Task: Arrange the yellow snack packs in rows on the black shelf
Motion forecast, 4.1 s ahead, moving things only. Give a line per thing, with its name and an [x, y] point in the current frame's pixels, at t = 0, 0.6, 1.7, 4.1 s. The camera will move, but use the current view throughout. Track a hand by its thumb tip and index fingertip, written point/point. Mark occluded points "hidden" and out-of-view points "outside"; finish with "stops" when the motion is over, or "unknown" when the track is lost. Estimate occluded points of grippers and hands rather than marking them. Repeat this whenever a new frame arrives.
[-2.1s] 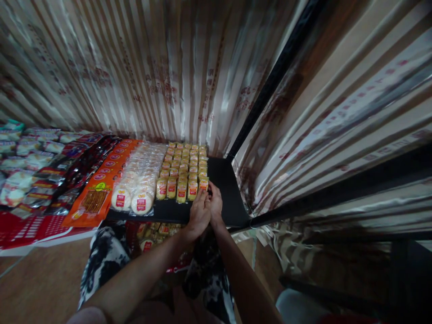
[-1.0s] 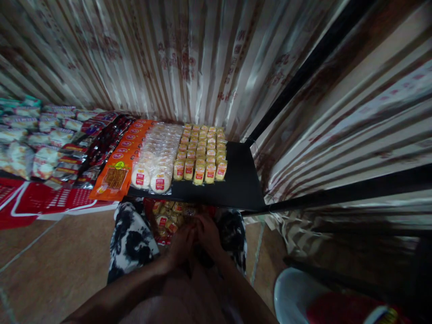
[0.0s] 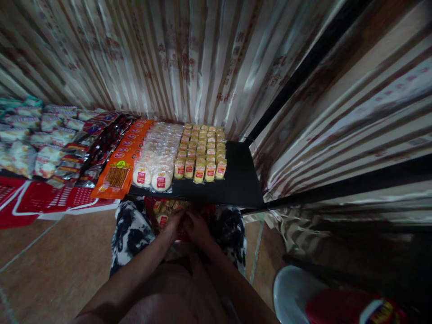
yellow snack pack: hidden [191, 213] [223, 195] [220, 177]
left hand: [187, 210]/[186, 209] [190, 214]/[187, 213] [218, 211]/[218, 200] [193, 217]/[195, 212]
right hand: [186, 222]/[184, 212] [196, 222]/[196, 215] [229, 198]/[233, 185] [192, 211]/[186, 209]

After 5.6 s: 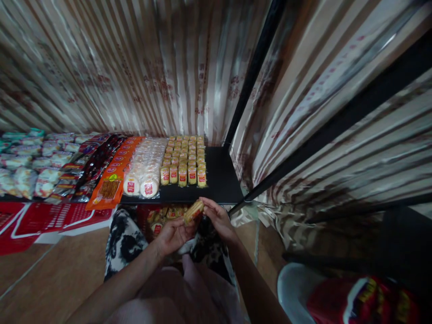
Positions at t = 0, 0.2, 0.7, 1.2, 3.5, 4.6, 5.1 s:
yellow snack pack: [193, 212] [197, 210] [204, 204] [213, 192] [207, 144] stops
left hand: [187, 221]/[193, 216] [189, 217]/[196, 214] [199, 199]/[200, 204] [214, 188]/[215, 191] unknown
right hand: [204, 207]/[199, 199] [207, 206]/[203, 198] [212, 210]/[210, 203] [216, 195]/[214, 190] [220, 152]/[218, 151] [170, 238]/[166, 238] [170, 234]/[166, 234]

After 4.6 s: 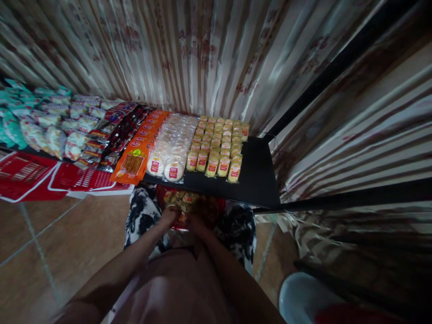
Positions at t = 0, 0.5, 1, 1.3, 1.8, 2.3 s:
yellow snack pack: hidden hidden hidden hidden [200, 208] [229, 198]

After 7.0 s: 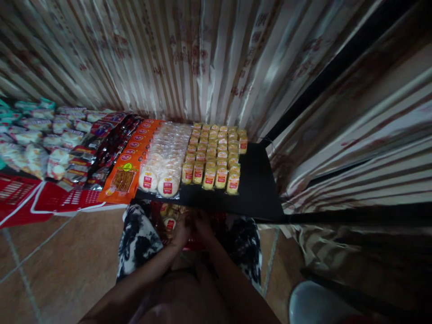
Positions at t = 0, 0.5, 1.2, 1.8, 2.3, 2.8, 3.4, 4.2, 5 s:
yellow snack pack: hidden [193, 228] [217, 226] [223, 227] [235, 229] [242, 235] [256, 215] hidden [244, 150]
right hand: [192, 214]/[190, 208] [203, 224]/[199, 216] [225, 218]/[220, 212] [233, 222]/[225, 215] [244, 227]/[236, 217] [253, 228]/[247, 219] [256, 222]/[253, 211] unknown

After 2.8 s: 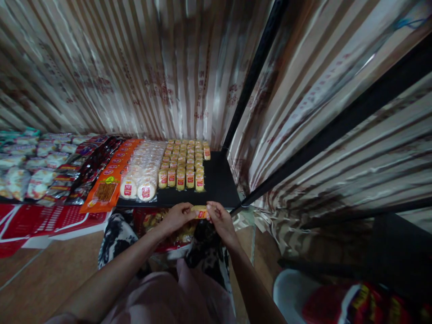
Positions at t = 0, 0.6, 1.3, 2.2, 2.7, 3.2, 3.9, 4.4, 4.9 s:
yellow snack pack: [200, 212] [210, 197] hidden [208, 156] stops
left hand: [198, 213]/[196, 216] [209, 204]/[208, 204] unknown

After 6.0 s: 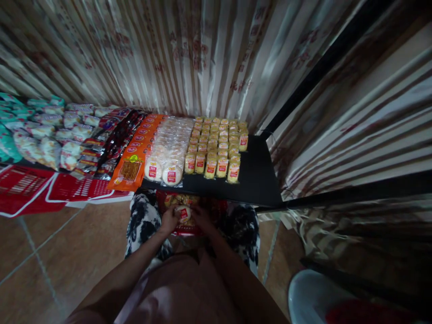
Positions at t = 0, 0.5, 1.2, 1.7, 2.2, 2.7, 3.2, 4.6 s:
round white rice cracker pack: [183, 213] [174, 217] [170, 208] [168, 205] [160, 198] [152, 184] [152, 176] [153, 172]
left hand: [179, 211]/[180, 208] [170, 214]/[169, 212] [168, 218]/[166, 214] [170, 218]/[160, 198] [165, 207]/[153, 190] [159, 190]/[143, 178] [159, 181]/[145, 172] [155, 177]/[146, 171]
right hand: [190, 210]/[187, 207] [180, 210]/[180, 210] [176, 212]/[177, 204] [171, 206]/[172, 198] [161, 198]/[161, 191] [175, 181]/[170, 174] stops

